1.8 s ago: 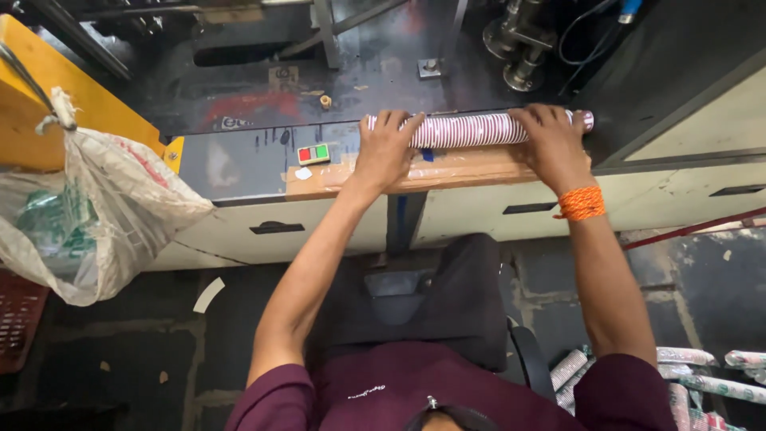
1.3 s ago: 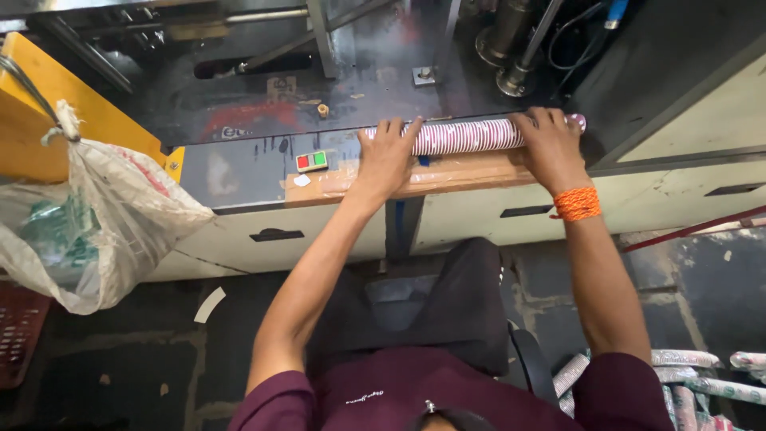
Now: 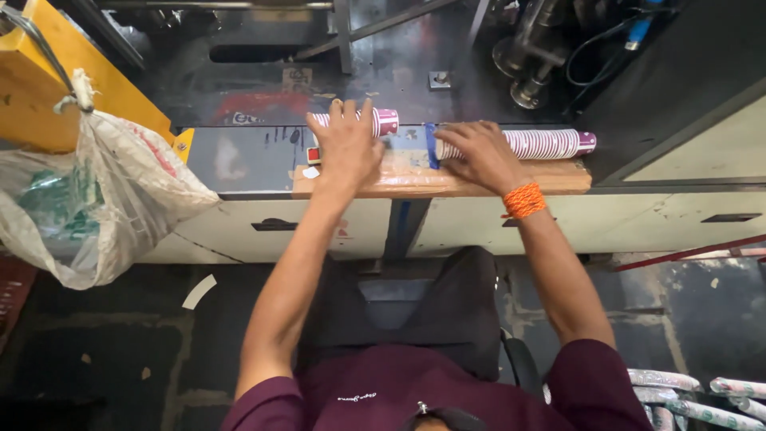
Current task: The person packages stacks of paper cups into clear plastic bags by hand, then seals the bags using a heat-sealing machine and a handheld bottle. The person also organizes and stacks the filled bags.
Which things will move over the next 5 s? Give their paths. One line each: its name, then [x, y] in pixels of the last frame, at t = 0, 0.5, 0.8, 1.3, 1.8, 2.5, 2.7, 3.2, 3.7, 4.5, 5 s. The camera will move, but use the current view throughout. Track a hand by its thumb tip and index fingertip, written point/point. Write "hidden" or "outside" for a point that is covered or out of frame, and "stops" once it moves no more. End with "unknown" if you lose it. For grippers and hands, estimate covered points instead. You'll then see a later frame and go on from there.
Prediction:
long stack of purple paper cups: [517, 145] [518, 141] [520, 145] [518, 142] [490, 138] [531, 128] [519, 134] [536, 107] [506, 131] [512, 125] [510, 123]
short stack of purple paper cups: [353, 123] [408, 139] [346, 113] [232, 130] [240, 140] stops
left hand: [379, 144]/[371, 106] [429, 160]/[427, 130] [368, 132]/[348, 88] [259, 136]/[206, 122] [454, 164]/[427, 124] [454, 213]/[418, 160] [450, 209]/[420, 165] [453, 198]/[395, 128] [447, 136]/[436, 121] [413, 145]/[417, 122] [437, 153]/[421, 108]
right hand: [443, 165]/[436, 131] [449, 163]/[435, 128] [453, 160]/[440, 131] [461, 163]/[443, 134] [523, 163]/[529, 120] [453, 196]/[481, 129] [453, 196]/[485, 127] [471, 191]/[493, 130] [536, 140]/[531, 109] [447, 147]/[433, 115] [455, 143]/[435, 117]

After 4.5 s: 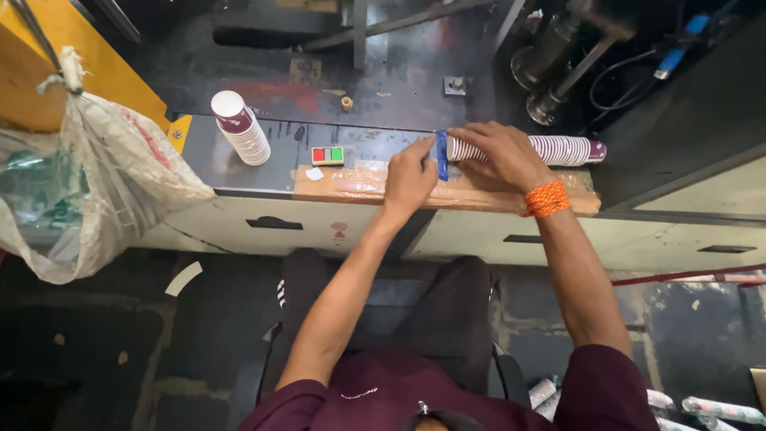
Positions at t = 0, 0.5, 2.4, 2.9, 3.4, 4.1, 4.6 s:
long stack of purple paper cups: [530, 150] [530, 146] [378, 40] stops
short stack of purple paper cups: [243, 129] [243, 129] [267, 120] [254, 122] [250, 126] hidden hidden
long stack of purple paper cups: hidden hidden hidden hidden outside [516, 173] [512, 168]
left hand: [426, 157]/[432, 134] [448, 167]/[438, 119] [282, 134]/[248, 106] [269, 133]/[231, 108] [270, 141]/[227, 110] [443, 167]/[427, 129] [435, 166]/[434, 156]

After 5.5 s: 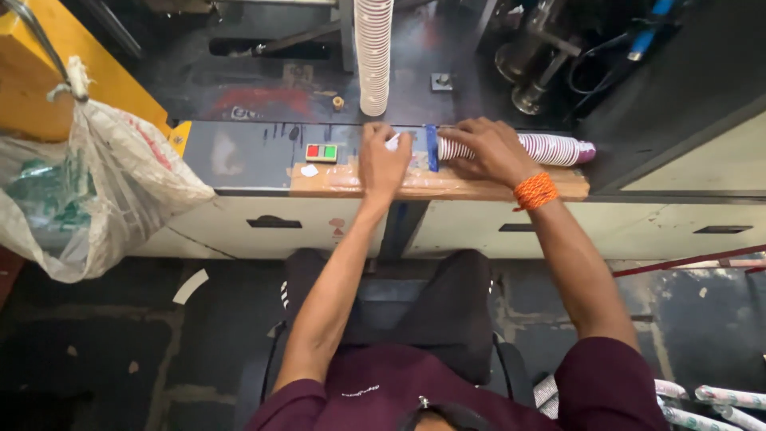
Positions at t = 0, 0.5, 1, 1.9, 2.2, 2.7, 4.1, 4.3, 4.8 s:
long stack of purple paper cups: [517, 147] [499, 143] [419, 48] [421, 37] stops
small stack of a few paper cups: [393, 142] hidden hidden [424, 165] [559, 125] [537, 131] [544, 146] stops
clear plastic sleeve with green print: hidden hidden hidden hidden hidden hidden [318, 257] [334, 276] [377, 246]
left hand: [405, 133]/[393, 139] [448, 155]/[440, 110] [410, 123]/[409, 128] [401, 119]/[423, 110] [298, 162]/[309, 150] [85, 207]/[50, 194] [210, 224]/[203, 206] [311, 219]/[304, 192] [370, 222]/[362, 226]
right hand: [454, 164]/[441, 132] [548, 168]/[547, 133] [418, 15]/outside [415, 190]/[416, 147] [520, 151]/[538, 146] [509, 165]/[520, 157] [377, 264]/[378, 253] [369, 241]/[375, 203] [390, 237]/[391, 246]

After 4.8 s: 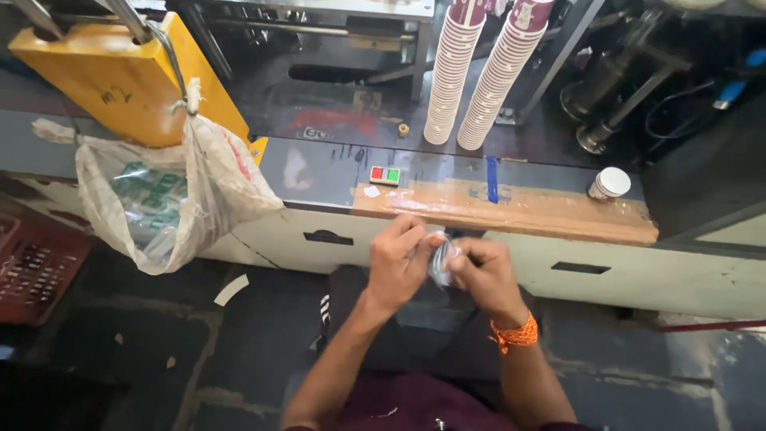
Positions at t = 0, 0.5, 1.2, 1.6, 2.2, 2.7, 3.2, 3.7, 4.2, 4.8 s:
long stack of purple paper cups: [452, 72] [452, 72] [452, 72] [452, 72] [438, 226] [453, 278] [492, 314] [502, 303] [433, 305] [467, 254]
clear plastic sleeve with green print: [440, 260] [476, 256] [455, 15] [449, 45] [436, 231] [452, 278] [489, 308] [499, 300] [431, 305] [466, 256]
left hand: [439, 235]/[430, 238] [456, 209]/[462, 207] outside [430, 63]/[425, 67] [441, 160]/[441, 164] [476, 249]/[484, 234] [497, 275]/[507, 280] [498, 274]/[500, 265] [428, 296]/[425, 299] [463, 256]/[463, 253]
right hand: [452, 252]/[451, 261] [529, 205]/[501, 219] outside [470, 73]/[471, 75] [474, 151]/[473, 152] [462, 277]/[472, 210] [532, 256]/[538, 246] [501, 226]/[499, 215] [440, 292]/[436, 286] [473, 258]/[476, 249]

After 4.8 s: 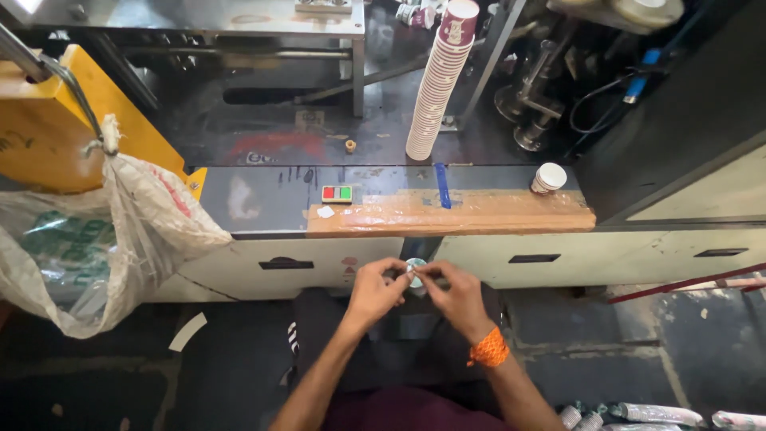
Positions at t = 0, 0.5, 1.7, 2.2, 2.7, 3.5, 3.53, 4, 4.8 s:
clear plastic sleeve with green print: hidden hidden hidden hidden hidden [30, 255] [41, 256] [149, 294] [388, 285]
left hand: [411, 275]/[411, 272] [440, 265]/[442, 246] [201, 256]/[199, 241] [38, 260]/[29, 258] [24, 248]/[3, 246] [35, 259]/[22, 255] [53, 261]/[36, 257] [85, 244]/[73, 227] [384, 266]/[379, 265]
right hand: [421, 277]/[422, 267] [448, 248]/[451, 238] unknown

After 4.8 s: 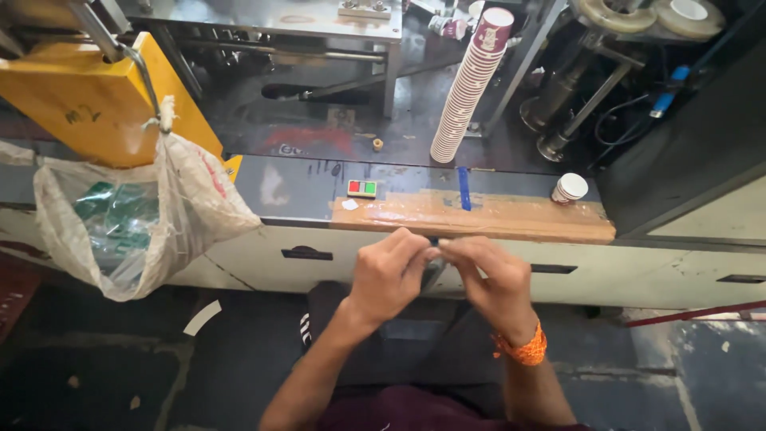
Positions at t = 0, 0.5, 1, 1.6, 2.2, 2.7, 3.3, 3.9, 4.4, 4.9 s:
long stack of purple paper cups: [468, 89] [468, 89] [468, 89] [468, 89] [471, 266] [442, 257] [462, 338] [413, 318] [430, 269] [464, 297]
clear plastic sleeve with green print: [433, 266] [482, 308] [479, 157] [468, 75] [467, 269] [451, 258] [462, 333] [413, 319] [432, 269] [463, 298]
left hand: [431, 248]/[426, 247] [459, 261]/[467, 278] [505, 14]/[500, 8] [436, 126]/[433, 130] [462, 262]/[450, 240] [479, 263]/[483, 236] [488, 275]/[485, 239] [408, 306]/[410, 309] [430, 268]/[430, 267] [476, 276]/[479, 246]
right hand: [444, 259]/[449, 240] [528, 269]/[506, 286] [546, 23]/[536, 16] [470, 118]/[471, 115] [459, 198]/[460, 200] [471, 279]/[469, 266] [494, 249]/[498, 240] [426, 310]/[416, 300] [441, 280]/[446, 272] [484, 257]/[490, 250]

